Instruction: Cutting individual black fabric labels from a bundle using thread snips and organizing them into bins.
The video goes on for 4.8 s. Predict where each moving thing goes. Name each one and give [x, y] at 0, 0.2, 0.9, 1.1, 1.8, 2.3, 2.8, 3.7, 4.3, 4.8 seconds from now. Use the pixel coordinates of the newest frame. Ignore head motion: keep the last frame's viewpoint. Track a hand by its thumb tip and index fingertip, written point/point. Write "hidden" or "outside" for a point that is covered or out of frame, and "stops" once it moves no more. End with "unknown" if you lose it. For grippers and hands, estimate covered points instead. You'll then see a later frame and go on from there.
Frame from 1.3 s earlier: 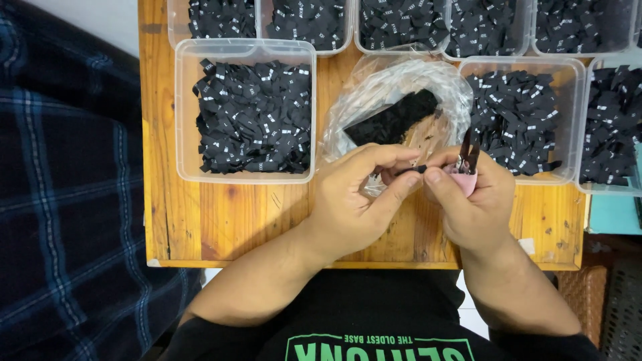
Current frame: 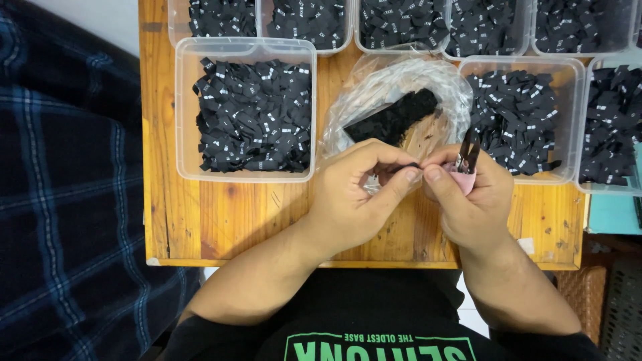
pink-handled thread snips: [465, 167] [467, 167] [431, 180] [419, 175] stops
small stack of black fabric labels: [411, 166] [404, 163] [390, 153] stops
left hand: [415, 172]/[417, 164] [408, 168]/[411, 165] [390, 160]/[394, 154] stops
right hand: [430, 167]/[425, 167] [432, 168]/[427, 166] [434, 188]/[410, 168] [423, 185]/[404, 165] [418, 182]/[406, 179] [417, 182]/[407, 180] [417, 183]/[407, 182] [416, 184]/[406, 180] [415, 184]/[407, 179] [417, 185]/[406, 185]

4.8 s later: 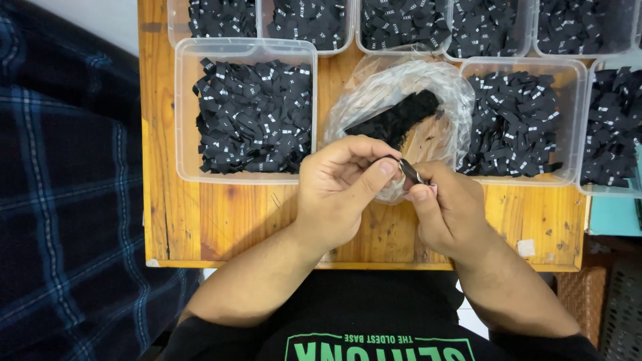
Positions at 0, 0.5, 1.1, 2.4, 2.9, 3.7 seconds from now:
pink-handled thread snips: [416, 178] [416, 179] [416, 180] [420, 177] [419, 177] [483, 166]
left hand: [391, 164]/[395, 156] [391, 163]/[395, 157] [395, 168]/[398, 159] [394, 168]/[399, 156] [396, 168]/[400, 159] [387, 162]/[410, 148]
right hand: [419, 187]/[408, 187] [419, 187]/[408, 186] [420, 188]/[407, 183] [423, 187]/[409, 186] [423, 187]/[408, 185] [499, 174]/[454, 173]

